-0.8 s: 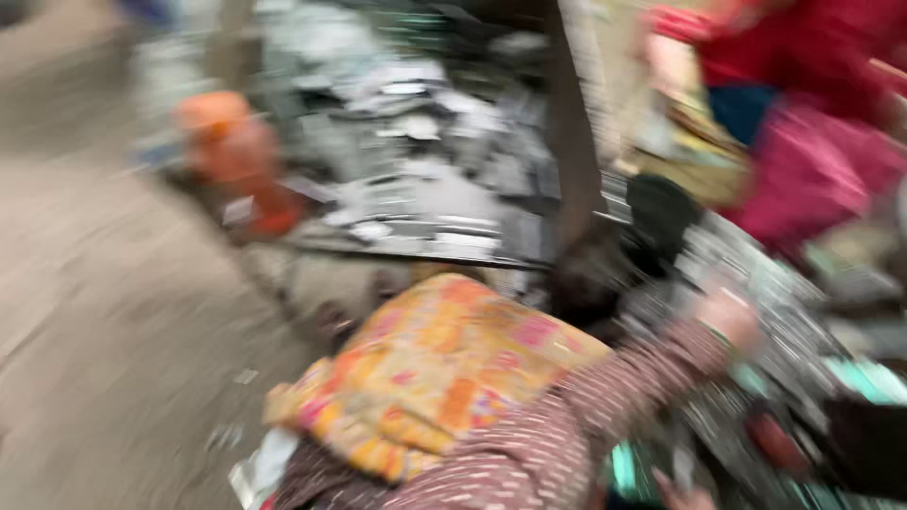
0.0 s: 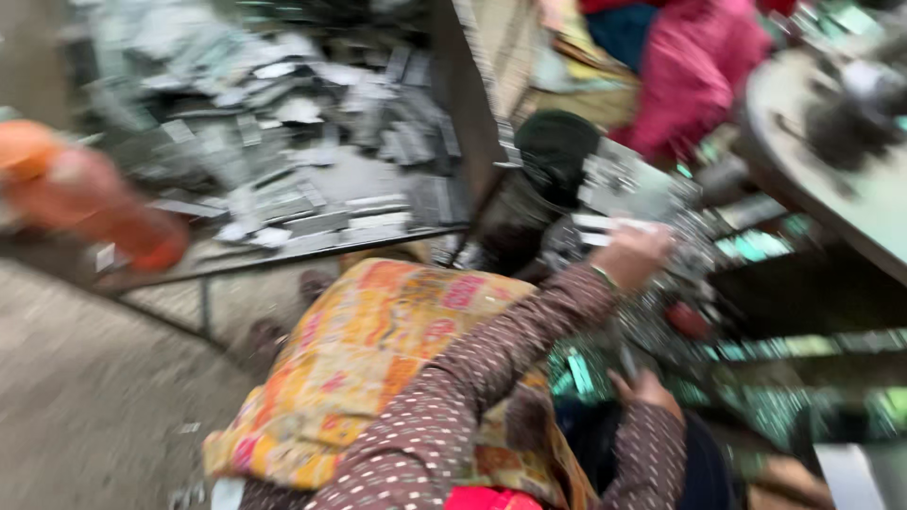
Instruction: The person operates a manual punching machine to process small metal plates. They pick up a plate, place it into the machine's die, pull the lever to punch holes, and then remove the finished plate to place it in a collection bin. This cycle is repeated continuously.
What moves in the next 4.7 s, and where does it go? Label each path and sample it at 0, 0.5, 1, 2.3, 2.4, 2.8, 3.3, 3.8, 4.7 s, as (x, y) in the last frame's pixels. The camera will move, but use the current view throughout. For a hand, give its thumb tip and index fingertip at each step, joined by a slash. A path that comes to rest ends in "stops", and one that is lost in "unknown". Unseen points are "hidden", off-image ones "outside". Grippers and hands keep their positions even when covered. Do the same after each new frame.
metal hinge plate: (607, 229) (652, 259) (657, 264) (645, 235) (645, 231) (648, 228) (644, 217) (653, 209) (658, 210)
metal machine lever: (625, 357) (619, 363) (620, 361) (619, 360) (618, 362) (597, 372) (589, 367) (596, 369) (605, 380)
left hand: (660, 254)/(660, 245) (656, 286)/(630, 247) (628, 286)/(620, 274) (641, 270)/(631, 269) (639, 267)/(630, 268) (644, 265)/(630, 274) (637, 254)/(625, 257) (634, 255)/(623, 257) (646, 255)/(637, 248)
right hand: (614, 379)/(637, 394) (605, 381)/(631, 396) (604, 380)/(629, 396) (603, 378)/(626, 391) (604, 380)/(627, 392) (590, 383)/(600, 396) (583, 383)/(595, 398) (586, 388)/(599, 405) (597, 392)/(623, 402)

